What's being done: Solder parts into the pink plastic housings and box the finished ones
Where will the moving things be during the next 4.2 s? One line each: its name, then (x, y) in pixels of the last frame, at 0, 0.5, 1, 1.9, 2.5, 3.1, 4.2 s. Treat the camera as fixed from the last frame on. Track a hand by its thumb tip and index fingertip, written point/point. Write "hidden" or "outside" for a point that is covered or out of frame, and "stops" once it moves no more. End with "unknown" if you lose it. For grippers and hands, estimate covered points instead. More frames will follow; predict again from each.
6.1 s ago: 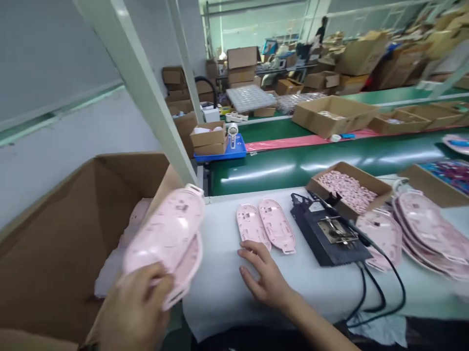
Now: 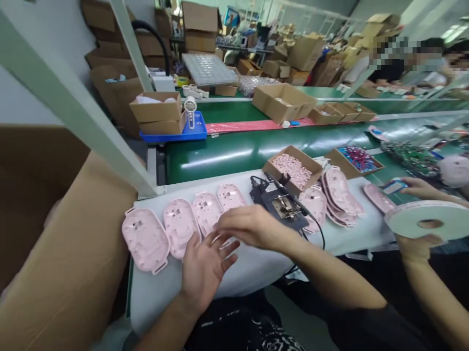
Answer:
pink plastic housing: (232, 199) (232, 199) (235, 212) (239, 212) (238, 211) (238, 220) (238, 220)
pink plastic housing: (208, 214) (208, 214) (208, 214) (208, 214) (208, 214) (208, 214) (214, 227)
handful of small pink plastic parts: (215, 237) (187, 254) hidden hidden hidden (218, 227) hidden
left hand: (198, 237)/(215, 238) (188, 236)/(197, 242) (232, 239)/(232, 247) (224, 210)/(225, 202) (220, 208)/(226, 200) (218, 208)/(226, 207) (194, 226)/(198, 231)
right hand: (229, 229)/(221, 226) (194, 255)/(191, 253) (226, 192)/(225, 192) (229, 188)/(221, 180) (229, 193)/(219, 183) (221, 199)/(215, 194) (206, 205)/(199, 210)

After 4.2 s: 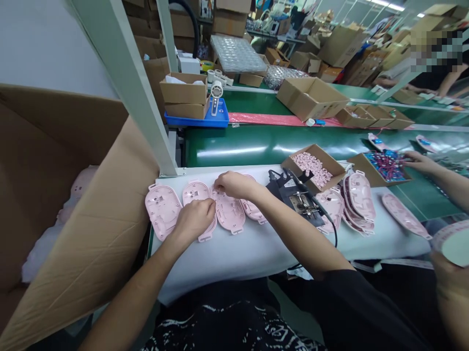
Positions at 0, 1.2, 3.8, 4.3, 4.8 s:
pink plastic housing: (229, 209) (229, 193) stops
left hand: (213, 204)/(214, 210) (217, 200)/(214, 197) unknown
right hand: (225, 187)/(216, 191) (221, 184)/(211, 177) unknown

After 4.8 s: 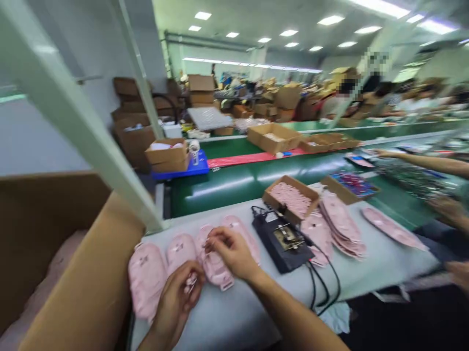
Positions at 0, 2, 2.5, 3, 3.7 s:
pink plastic housing: (147, 278) (147, 278) (147, 278) (147, 278) (133, 301)
handful of small pink plastic parts: (191, 283) hidden hidden (170, 296) hidden

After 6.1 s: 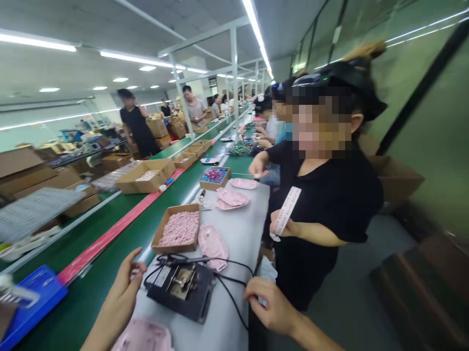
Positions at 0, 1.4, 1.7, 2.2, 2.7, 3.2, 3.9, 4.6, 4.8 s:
soldering iron: (191, 260) outside (182, 299) (192, 333) (194, 329) (193, 332) outside outside outside
right hand: (251, 296)/(246, 300) outside outside/(150, 335) outside outside/(163, 350) outside outside outside outside

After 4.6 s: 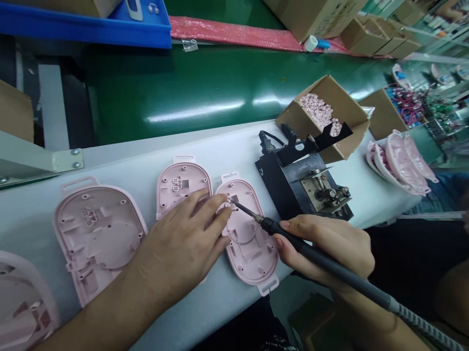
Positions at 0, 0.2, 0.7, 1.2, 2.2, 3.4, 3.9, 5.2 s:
soldering iron: (317, 256) (315, 259) (314, 261) (299, 247) (252, 238) (144, 283) (153, 272) (22, 312)
left hand: (227, 235)/(232, 208) (228, 234)/(232, 207) (228, 234)/(231, 209) (227, 259)/(222, 210) (220, 270)/(209, 216) (149, 348)/(125, 280) (148, 328)/(133, 274) (143, 333)/(132, 283)
right hand: (274, 233)/(285, 232) (274, 235)/(286, 235) (273, 237)/(285, 237) (243, 208)/(247, 205) (211, 208)/(216, 213) (84, 267)/(112, 269) (105, 255)/(129, 259) outside

